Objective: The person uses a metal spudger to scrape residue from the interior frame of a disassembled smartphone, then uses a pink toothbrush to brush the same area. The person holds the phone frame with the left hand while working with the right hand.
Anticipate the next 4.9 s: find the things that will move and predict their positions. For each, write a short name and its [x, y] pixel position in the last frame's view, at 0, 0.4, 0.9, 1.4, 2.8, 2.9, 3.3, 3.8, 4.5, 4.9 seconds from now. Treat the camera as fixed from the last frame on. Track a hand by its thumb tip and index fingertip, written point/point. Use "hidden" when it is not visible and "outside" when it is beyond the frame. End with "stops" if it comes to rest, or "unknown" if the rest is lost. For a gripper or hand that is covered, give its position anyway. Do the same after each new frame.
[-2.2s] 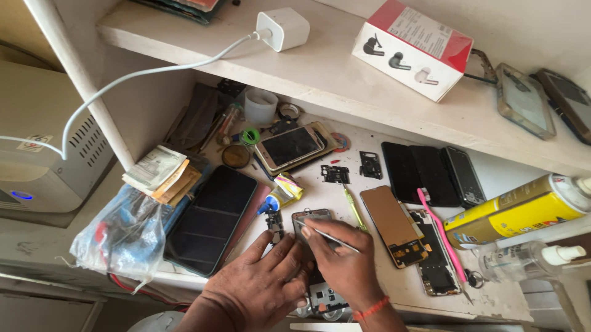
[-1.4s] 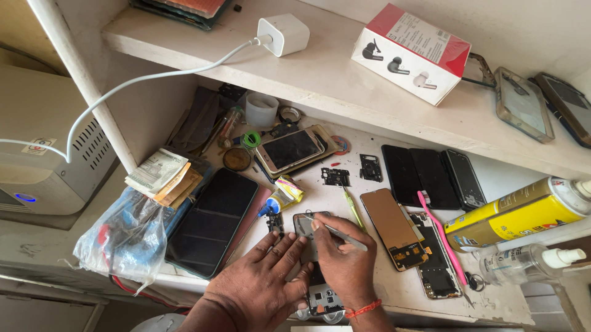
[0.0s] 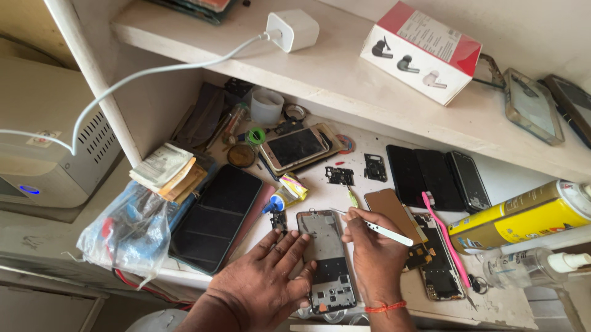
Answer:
metal tweezers: [377, 228] [367, 236] [367, 239] [363, 241] [386, 331] outside [387, 312] [390, 318] [393, 321] [389, 323]
left hand: [305, 302]/[309, 267] [309, 304]/[312, 269] [316, 308]/[317, 274] [316, 310]/[318, 274] [316, 302]/[319, 266] [317, 302]/[319, 267] [321, 303]/[324, 267] [322, 308]/[327, 272] [326, 312]/[329, 275] [325, 313]/[327, 277]
right hand: [349, 216]/[349, 209] [344, 223]/[344, 217] [345, 228]/[344, 221] [341, 229]/[341, 221] [376, 327]/[376, 308] [372, 327]/[380, 318] [367, 287]/[373, 277] [371, 289]/[378, 281] [374, 296]/[380, 287] [372, 298]/[378, 290]

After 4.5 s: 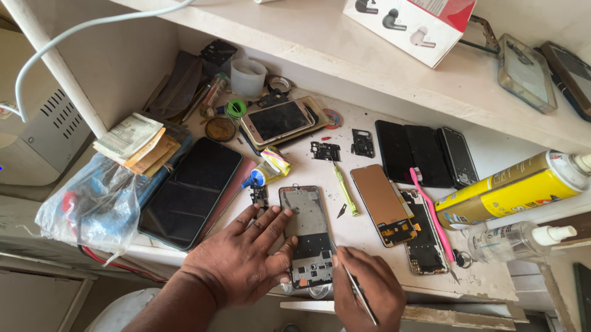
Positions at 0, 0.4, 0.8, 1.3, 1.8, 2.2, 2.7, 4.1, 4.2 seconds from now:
metal tweezers: [356, 286] [352, 288] [348, 291] [348, 297] [343, 290] [346, 305] [347, 326] [331, 245] [337, 280]
left hand: [286, 277]/[291, 240] [285, 279]/[289, 243] [282, 281]/[286, 245] [283, 285]/[287, 246] [281, 286]/[286, 248] [279, 286]/[282, 250] [277, 290]/[281, 252] [275, 292]/[278, 253] [274, 292]/[277, 254]
right hand: [338, 262]/[344, 251] [336, 263]/[341, 255] [334, 264]/[338, 255] [335, 270]/[339, 260] [331, 263]/[335, 254] [331, 278]/[335, 269] [332, 297]/[336, 285] [317, 229]/[319, 219] [322, 257]/[324, 248]

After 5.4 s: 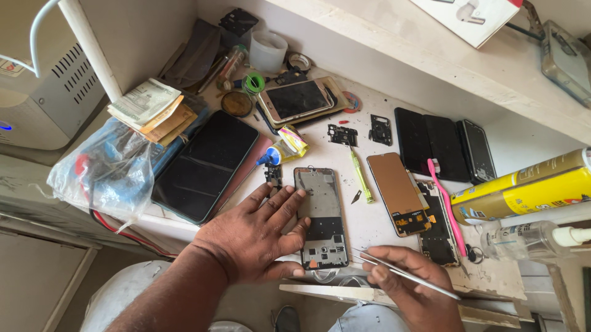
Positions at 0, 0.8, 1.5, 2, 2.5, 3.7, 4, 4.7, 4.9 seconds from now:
metal tweezers: [406, 274] [400, 241] [382, 250] [361, 256] [361, 264] [333, 302] [334, 305] [340, 306] [341, 305]
right hand: [380, 271]/[374, 254] [373, 249]/[370, 252] [361, 254]/[357, 256] [336, 258]/[333, 260] [335, 266]/[333, 264] [318, 293]/[325, 287] [318, 291]/[322, 283] [322, 294]/[327, 286] [325, 293]/[329, 283]

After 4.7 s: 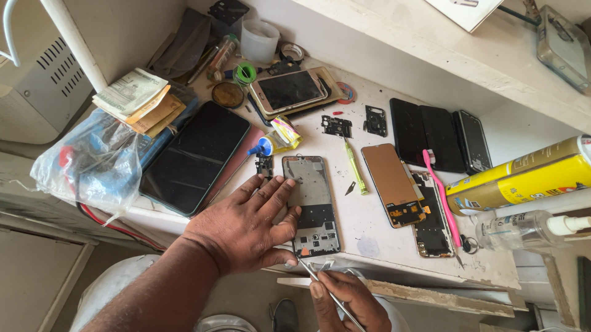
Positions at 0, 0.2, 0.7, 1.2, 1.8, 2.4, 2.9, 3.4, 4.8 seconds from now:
metal tweezers: [332, 297] [333, 295] [344, 284] [326, 291] [321, 287] [326, 284] [329, 284] [373, 285] [358, 288]
right hand: [315, 285]/[319, 277] [317, 285]/[321, 274] [329, 275]/[323, 269] [311, 278]/[316, 271] [305, 275]/[315, 268] [315, 280]/[322, 268] [321, 285]/[326, 270] [362, 278]/[370, 265] [348, 278]/[353, 267]

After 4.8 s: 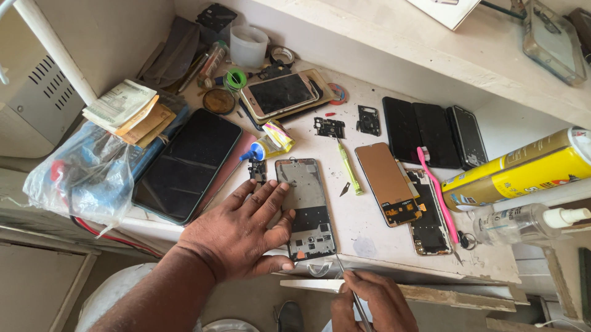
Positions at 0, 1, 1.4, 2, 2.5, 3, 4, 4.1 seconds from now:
metal tweezers: [355, 295] [343, 250] [336, 233] [331, 190] [352, 154] [353, 160] [342, 162] [340, 161]
left hand: [291, 264]/[285, 216] [286, 268]/[283, 217] [276, 260]/[280, 218] [270, 252]/[275, 219] [269, 254]/[277, 218] [271, 254]/[277, 218] stops
right hand: [344, 286]/[348, 274] [331, 237]/[337, 221] [324, 215]/[329, 203] [317, 178]/[320, 168] [328, 151]/[327, 151] [331, 152]/[327, 155] [319, 155]/[317, 155] [319, 155]/[316, 153]

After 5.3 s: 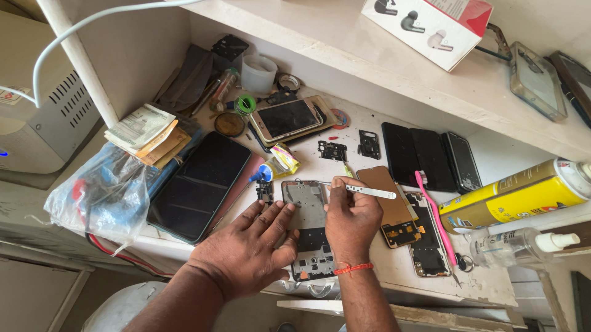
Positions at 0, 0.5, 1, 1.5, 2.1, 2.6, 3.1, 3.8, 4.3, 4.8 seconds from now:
metal tweezers: [358, 189] [353, 189] [378, 241] [387, 252] [378, 260] [384, 258] [365, 268] [323, 315] [319, 309] [320, 307]
right hand: [336, 180]/[334, 180] [336, 184]/[335, 181] [351, 238]/[350, 236] [368, 257]/[362, 257] [363, 262]/[359, 262] [363, 260]/[357, 263] [346, 267]/[340, 268] [319, 304]/[314, 296] [309, 308]/[313, 301] [304, 294]/[306, 277]

